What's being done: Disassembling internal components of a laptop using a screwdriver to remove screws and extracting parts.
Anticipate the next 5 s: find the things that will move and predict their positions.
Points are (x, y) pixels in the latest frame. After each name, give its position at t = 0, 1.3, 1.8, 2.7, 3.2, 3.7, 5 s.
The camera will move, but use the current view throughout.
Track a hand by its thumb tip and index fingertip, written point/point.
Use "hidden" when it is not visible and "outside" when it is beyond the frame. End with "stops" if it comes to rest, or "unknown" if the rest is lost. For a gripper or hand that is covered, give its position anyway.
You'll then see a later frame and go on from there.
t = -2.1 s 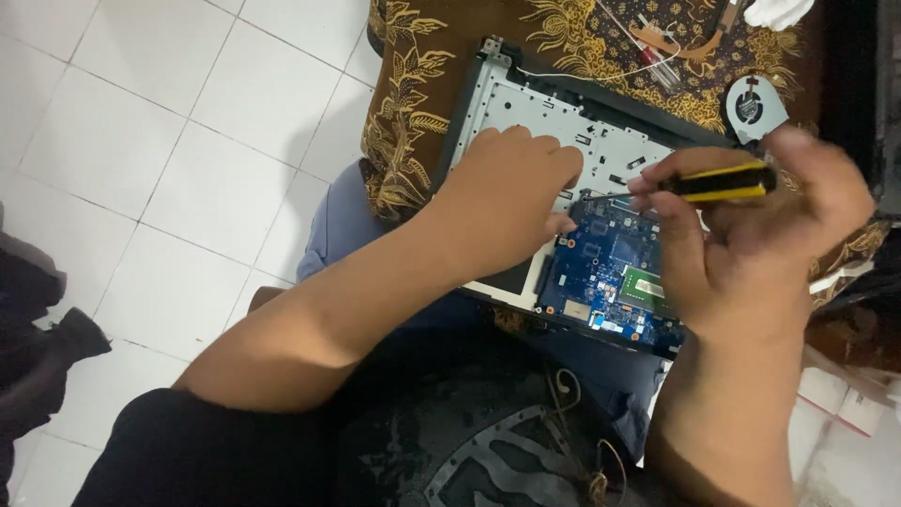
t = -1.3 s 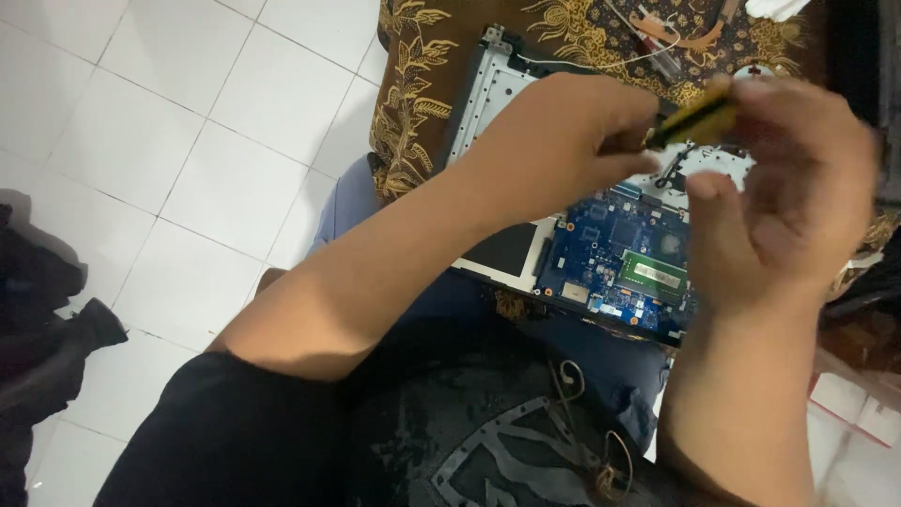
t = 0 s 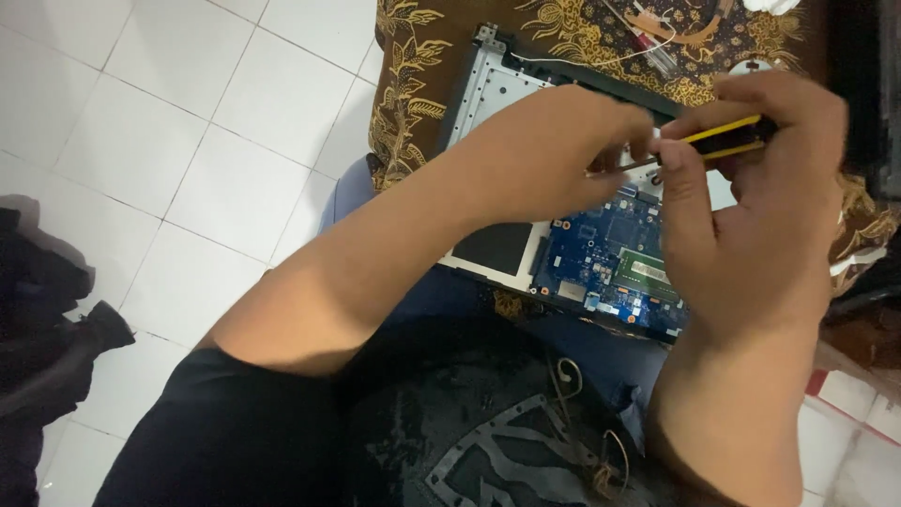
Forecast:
yellow and black screwdriver: (697, 144) (783, 164) (754, 220) outside (855, 239) outside outside
left hand: (629, 183)/(623, 165) (599, 190)/(590, 174) (658, 149)/(672, 137) (597, 228)/(618, 162) (562, 318)/(635, 165) (563, 315)/(645, 173) (566, 317)/(618, 186)
right hand: (666, 143)/(734, 85) (834, 136)/(798, 149) (701, 183)/(721, 166) (881, 233)/(887, 243) (832, 225)/(837, 214) outside outside

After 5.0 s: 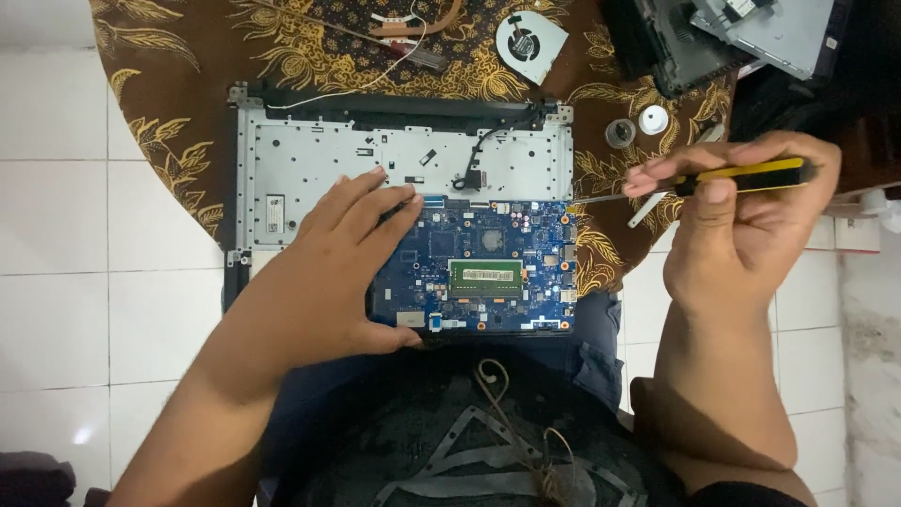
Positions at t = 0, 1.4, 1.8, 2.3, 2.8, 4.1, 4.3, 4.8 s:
yellow and black screwdriver: (701, 182) (804, 197) (871, 201) (884, 219) (633, 233) (610, 303) (616, 309) (602, 282)
left hand: (423, 346)/(422, 203) (600, 201)/(593, 174) (586, 130)/(575, 148) (589, 127)/(618, 117) (401, 249)/(376, 182) (462, 341)/(464, 285) stops
right hand: (713, 176)/(745, 156) (856, 194)/(855, 179) outside outside (602, 231)/(588, 194) (626, 307)/(654, 290) (640, 317)/(663, 299) (597, 275)/(641, 250)

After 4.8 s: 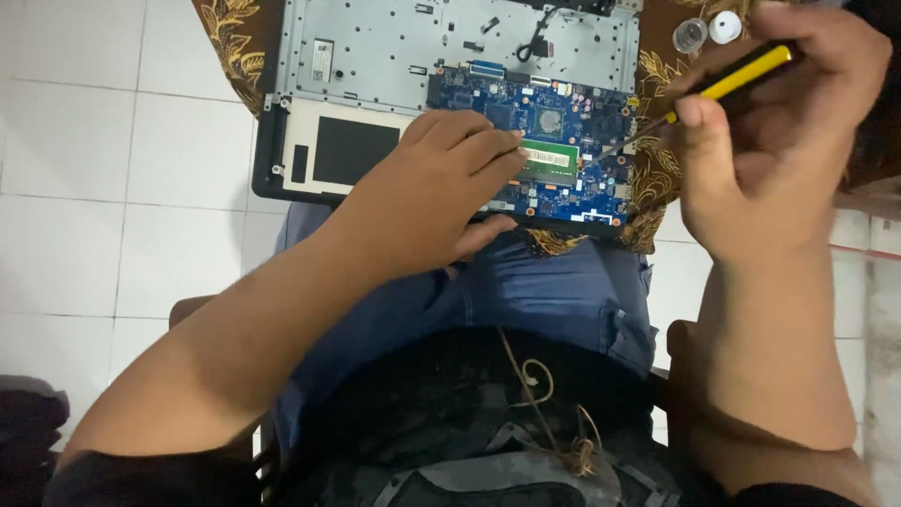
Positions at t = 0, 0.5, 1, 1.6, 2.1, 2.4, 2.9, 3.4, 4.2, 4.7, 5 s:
yellow and black screwdriver: (701, 99) (705, 114) (713, 100) (718, 137) (714, 145) (715, 155) (711, 153) (723, 151) (806, 156) (840, 152) (724, 170)
left hand: (510, 227)/(522, 159) (550, 171)/(520, 160) (641, 139)/(609, 152) (662, 161)/(667, 129) (656, 165)/(665, 144) (657, 169)/(662, 156) (656, 161)/(651, 151) (661, 157)/(653, 153) (560, 142)/(568, 161) (579, 124)/(592, 125) (702, 90)/(667, 131)
right hand: (694, 94)/(763, 38) (767, 98)/(746, 53) (818, 78)/(788, 60) (728, 135)/(754, 72) (744, 152)/(725, 118) (744, 163)/(713, 123) (722, 164)/(722, 112) (724, 141)/(710, 119) (855, 187)/(826, 142) (854, 219)/(776, 179) (648, 140)/(693, 120)

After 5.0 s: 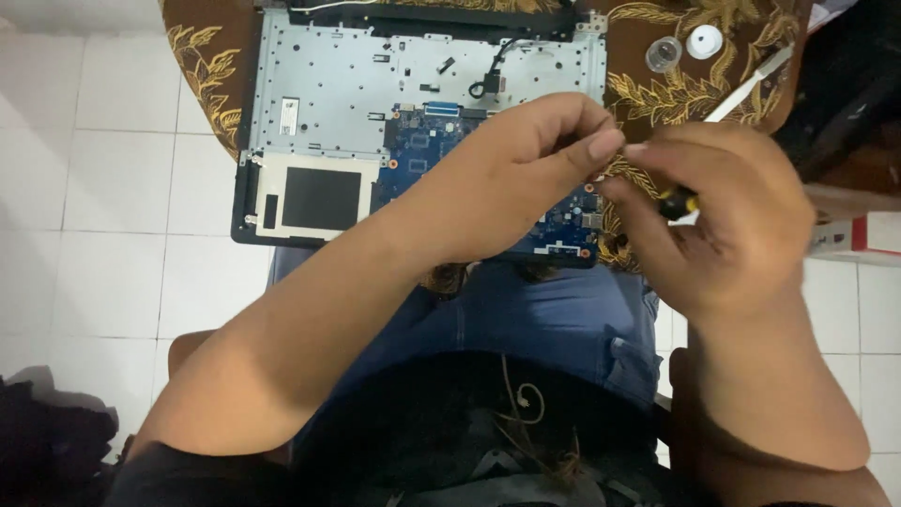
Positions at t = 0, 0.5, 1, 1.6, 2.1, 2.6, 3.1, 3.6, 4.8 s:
yellow and black screwdriver: (680, 204) (642, 184) (700, 70) (585, 221) (574, 231) (570, 232) (559, 191) hidden (604, 178)
blue motherboard: (436, 148) (436, 148) (436, 148) (436, 148) (436, 148) (436, 148) (436, 148) (436, 148) (488, 183)
left hand: (616, 134)/(604, 171) (608, 115)/(598, 146) (450, 220)/(451, 174) (437, 243)/(462, 182) (426, 243)/(458, 183) (420, 247)/(456, 183) (418, 258)/(453, 187) (431, 242)/(454, 195) (413, 263)/(424, 81)
right hand: (602, 174)/(640, 154) (644, 152)/(620, 139) (681, 71)/(683, 49) (539, 219)/(545, 184) (569, 217)/(545, 197) (531, 223)/(542, 199) (515, 206)/(527, 161) outside (555, 269)/(584, 101)

